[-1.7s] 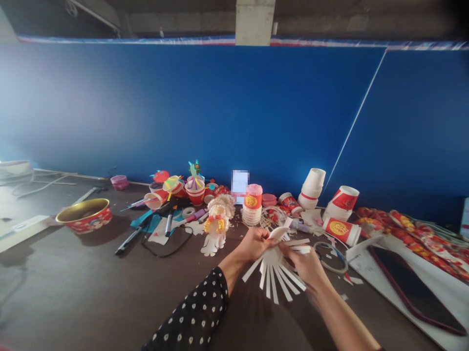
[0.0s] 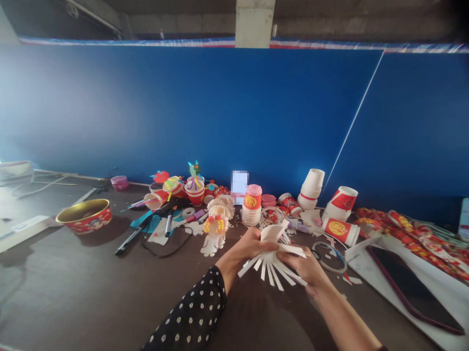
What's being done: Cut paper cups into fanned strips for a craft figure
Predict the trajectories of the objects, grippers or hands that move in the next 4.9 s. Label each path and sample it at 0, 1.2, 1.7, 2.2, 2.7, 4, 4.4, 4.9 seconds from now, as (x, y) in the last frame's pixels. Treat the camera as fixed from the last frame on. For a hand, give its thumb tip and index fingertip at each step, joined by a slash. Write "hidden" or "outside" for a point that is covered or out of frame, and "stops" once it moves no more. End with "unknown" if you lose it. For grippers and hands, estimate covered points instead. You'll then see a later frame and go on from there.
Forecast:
red and white paper cup cut into fanned strips: (272, 252) (271, 259) stops
left hand: (278, 247)/(275, 245) (274, 262)/(276, 258) (273, 262)/(271, 256) unknown
right hand: (276, 253)/(274, 251) (274, 254)/(278, 261) (276, 250)/(274, 254) (277, 249)/(273, 255) (275, 254)/(275, 260) (277, 247)/(273, 243) (276, 248)/(273, 252) (279, 247)/(279, 253)

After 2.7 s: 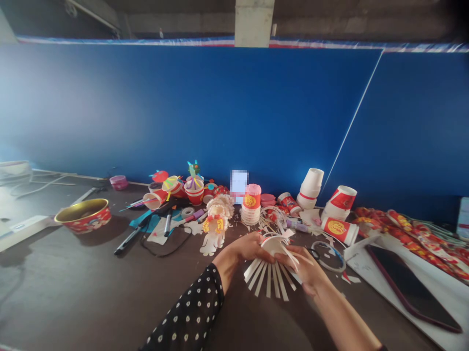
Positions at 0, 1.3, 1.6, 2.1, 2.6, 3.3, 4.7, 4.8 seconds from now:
left hand: (275, 263)/(271, 258) (273, 262)/(270, 258) (274, 264)/(269, 259) (272, 261)/(270, 256) (272, 264)/(270, 258) (273, 268)/(269, 262) (275, 254)/(257, 251) (272, 254)/(257, 252)
right hand: (274, 253)/(274, 259) (276, 246)/(272, 243) (275, 247)/(272, 251) (278, 246)/(278, 252) (276, 246)/(275, 248) (276, 244)/(276, 248) (274, 251)/(272, 241) (274, 253)/(271, 242)

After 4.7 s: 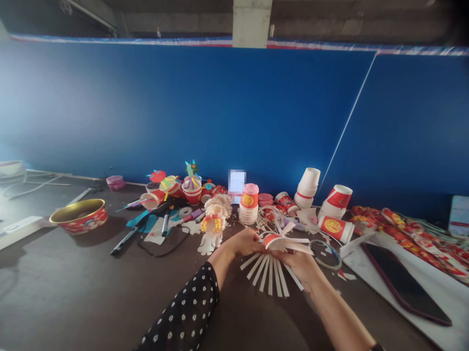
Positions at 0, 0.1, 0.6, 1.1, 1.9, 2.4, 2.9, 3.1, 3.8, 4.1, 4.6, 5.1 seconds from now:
red and white paper cup cut into fanned strips: (273, 255) (273, 257) (273, 255) (275, 256) (272, 255) (273, 256) (271, 259) (270, 256) (269, 248) (270, 244) stops
left hand: (272, 252)/(254, 249) (270, 252)/(255, 250) (272, 253)/(258, 251) (274, 256)/(263, 255) (269, 249)/(262, 253) (268, 255)/(254, 252) (266, 252)/(260, 255) (266, 251)/(255, 251) (274, 237)/(270, 241) (272, 237)/(261, 247) (271, 238)/(265, 243) (269, 238)/(268, 241)

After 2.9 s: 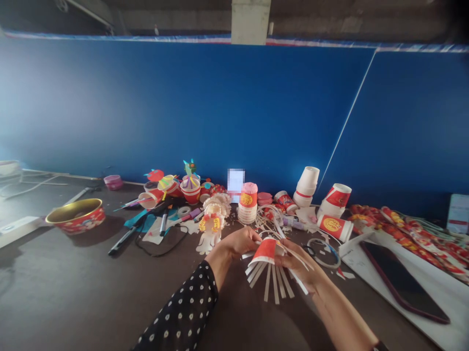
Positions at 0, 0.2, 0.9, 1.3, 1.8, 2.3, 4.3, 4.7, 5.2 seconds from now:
red and white paper cup cut into fanned strips: (270, 258) (269, 255) (268, 247) (270, 243) (269, 245) (267, 242) (274, 249) (276, 249) (263, 225)
left hand: (265, 251)/(259, 254) (265, 250)/(254, 250) (273, 236)/(270, 240) (271, 236)/(260, 246) (270, 238)/(264, 242) (268, 237)/(267, 240) (274, 247)/(272, 247) (275, 245)/(264, 248) (258, 224)/(251, 231)

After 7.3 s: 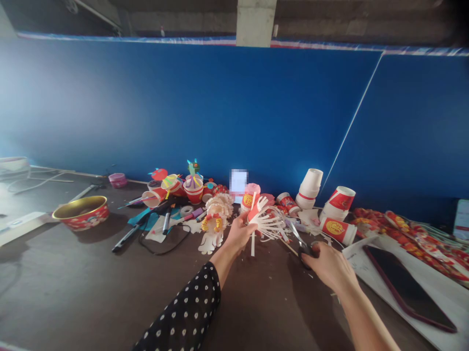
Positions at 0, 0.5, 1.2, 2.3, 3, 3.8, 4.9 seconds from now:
red and white paper cup cut into fanned strips: (258, 218) (261, 231) (273, 239) (261, 232) (255, 231) stops
black-handled scissors: (303, 246) (310, 235) (302, 238) (293, 242) (283, 261) stops
left hand: (258, 226)/(261, 212) (253, 227)/(261, 215) (266, 231)/(272, 212) (264, 226)/(263, 225) (259, 225)/(258, 222) stops
right hand: (304, 252)/(311, 253) (306, 230)/(301, 233) (287, 240)/(290, 232) (282, 244)/(283, 246) (277, 266)/(286, 285) (283, 261)/(289, 288) (282, 260)/(290, 284)

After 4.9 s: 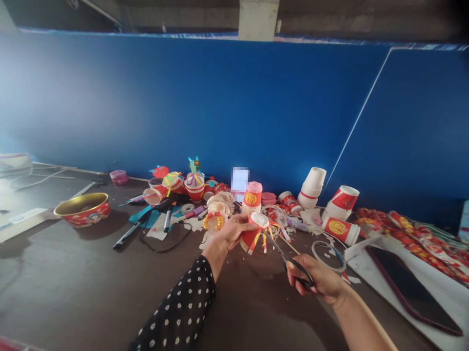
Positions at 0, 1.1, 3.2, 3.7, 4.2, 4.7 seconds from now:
red and white paper cup cut into fanned strips: (257, 230) (279, 239) (263, 267) (262, 276) (263, 281) (261, 283)
black-handled scissors: (287, 260) (309, 234) hidden (276, 248) (283, 246) (292, 249)
left hand: (261, 227)/(261, 220) (287, 242)/(286, 239) (264, 258)/(262, 249) (268, 268)/(270, 244) (274, 316)/(269, 266) (273, 309)/(262, 269)
right hand: (285, 260)/(292, 284) (289, 240)/(292, 240) unknown

